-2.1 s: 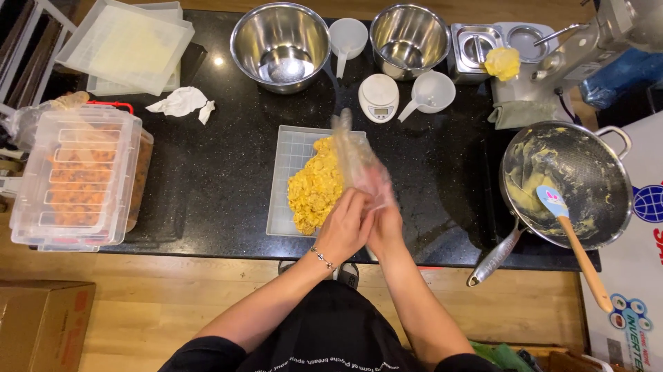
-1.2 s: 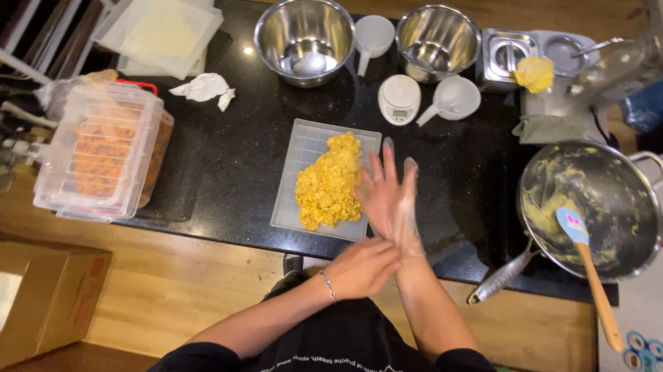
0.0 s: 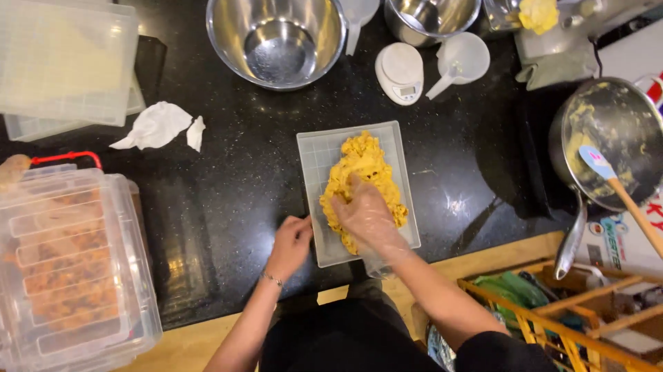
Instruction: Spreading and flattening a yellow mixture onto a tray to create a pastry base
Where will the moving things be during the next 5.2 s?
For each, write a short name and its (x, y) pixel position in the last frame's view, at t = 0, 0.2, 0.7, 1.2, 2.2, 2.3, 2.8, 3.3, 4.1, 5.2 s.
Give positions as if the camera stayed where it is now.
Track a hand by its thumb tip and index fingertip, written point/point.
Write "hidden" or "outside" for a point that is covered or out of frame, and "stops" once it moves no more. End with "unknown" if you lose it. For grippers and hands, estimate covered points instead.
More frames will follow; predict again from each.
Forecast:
left hand: (309, 228)/(313, 215) (303, 176)/(296, 166) (311, 135)/(310, 132) (352, 195)/(336, 190) (418, 286)/(392, 290) (359, 247)/(342, 242) (341, 272)/(310, 223) (332, 271)/(309, 239) (329, 269)/(312, 242) (324, 248)/(317, 205)
right hand: (337, 200)/(362, 180) (332, 231)/(377, 179) (344, 194)/(372, 175) (369, 158)/(394, 170) (385, 195)/(381, 175) (380, 219)/(379, 188) (355, 234)/(351, 227) (364, 246)/(358, 234) (321, 262)/(323, 249) (350, 206)/(338, 209)

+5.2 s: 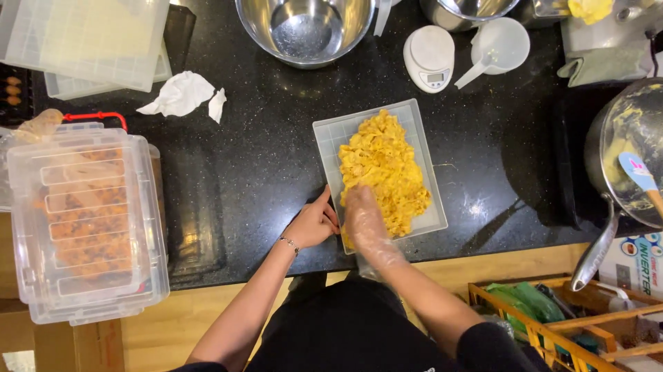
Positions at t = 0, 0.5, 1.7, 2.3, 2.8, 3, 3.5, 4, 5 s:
translucent rectangular plastic tray: (380, 175) (380, 178) (389, 190) (391, 190) (391, 192) (394, 194) (402, 197) stops
yellow flaky mixture: (382, 176) (380, 178) (390, 189) (388, 191) (385, 195) (387, 192) (386, 197) (398, 196) (395, 196)
left hand: (329, 230)/(327, 187) (318, 144)/(312, 123) (287, 177)/(302, 176) (279, 183)/(301, 188) (311, 186)/(309, 181) (313, 180)/(312, 178) (322, 185)/(318, 185) (337, 190)/(324, 193) (325, 194)/(321, 198)
right hand: (360, 192)/(348, 194) (357, 201)/(367, 203) (325, 173)/(333, 167) (327, 193)/(330, 194) (371, 192)/(364, 187) (354, 215)/(349, 209) (386, 183)/(384, 178) (378, 233)/(378, 225) (386, 209)/(395, 210)

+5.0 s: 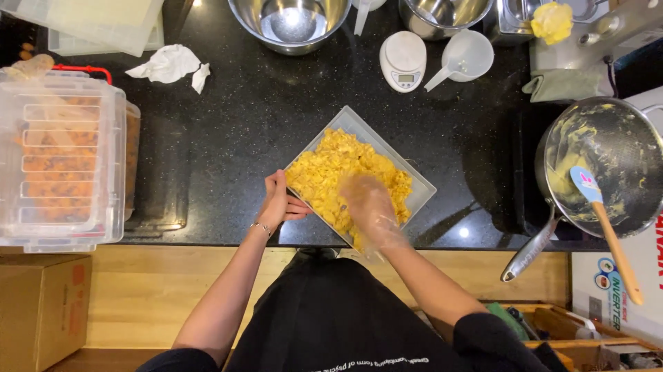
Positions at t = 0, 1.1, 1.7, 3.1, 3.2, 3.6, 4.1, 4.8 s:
translucent rectangular plastic tray: (358, 182) (375, 174) (377, 172) (377, 161) stops
yellow flaky mixture: (349, 182) (378, 177) (376, 177) (380, 162) stops
left hand: (279, 168)/(281, 177) (292, 195)/(306, 205) (404, 253)/(390, 254) (284, 155)/(305, 161) (282, 156)/(305, 161) (281, 156)/(306, 160) (280, 157)/(306, 161) (269, 166)/(298, 170)
right hand: (339, 193)/(348, 196) (320, 178)/(332, 176) (393, 151)/(391, 143) (314, 177)/(318, 157) (315, 178)/(316, 162) (315, 173)/(325, 152) (309, 173)/(310, 168) (309, 169)/(312, 166)

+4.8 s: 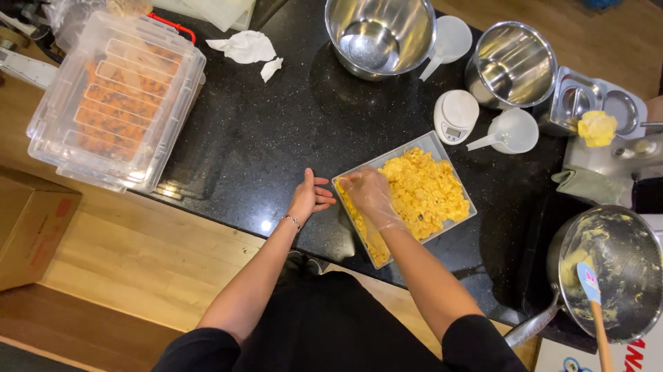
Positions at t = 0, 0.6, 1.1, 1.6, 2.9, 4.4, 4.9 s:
yellow flaky mixture: (406, 199) (407, 198) (407, 199) (407, 199) (402, 198) (393, 197) (407, 204)
left hand: (305, 169)/(328, 181) (295, 173)/(322, 184) (291, 176)/(317, 188) (313, 177)/(321, 186) (338, 190)/(330, 203) (336, 201)/(330, 217) (351, 219)/(356, 215)
right hand: (342, 184)/(345, 182) (347, 186)/(346, 180) (344, 187)/(344, 189) (348, 196)/(350, 196) (374, 215)/(391, 196) (337, 203)/(341, 209) (371, 233)/(394, 206)

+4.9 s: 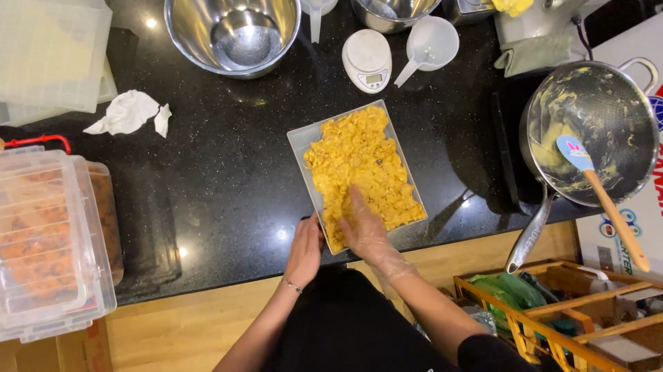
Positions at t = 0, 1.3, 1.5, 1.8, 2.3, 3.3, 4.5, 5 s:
left hand: (312, 224)/(318, 213) (270, 214)/(304, 215) (275, 204)/(299, 207) (284, 134)/(283, 126) (288, 119)/(289, 129) (255, 181)/(277, 176) stops
right hand: (341, 221)/(349, 185) (319, 206)/(319, 208) (313, 201)/(314, 203) (318, 199)/(334, 164) (308, 192)/(302, 170) (297, 181)/(299, 181) (293, 181)/(291, 181) (288, 187)/(286, 184)

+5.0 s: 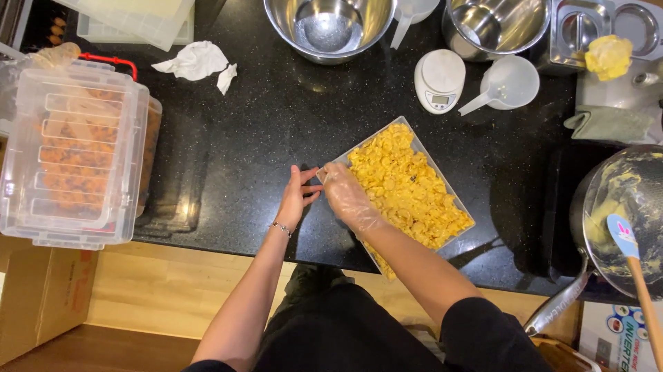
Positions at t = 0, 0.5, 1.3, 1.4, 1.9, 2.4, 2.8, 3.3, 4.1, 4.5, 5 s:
right hand: (323, 182)/(322, 179) (350, 178)/(355, 171) (352, 177)/(354, 172) (342, 183)/(350, 172) (335, 176)/(340, 166) (328, 184)/(331, 181) (326, 169)/(328, 173) (333, 199)/(336, 194) (338, 202)/(339, 201) (339, 203)/(339, 205) (363, 221)/(360, 223)

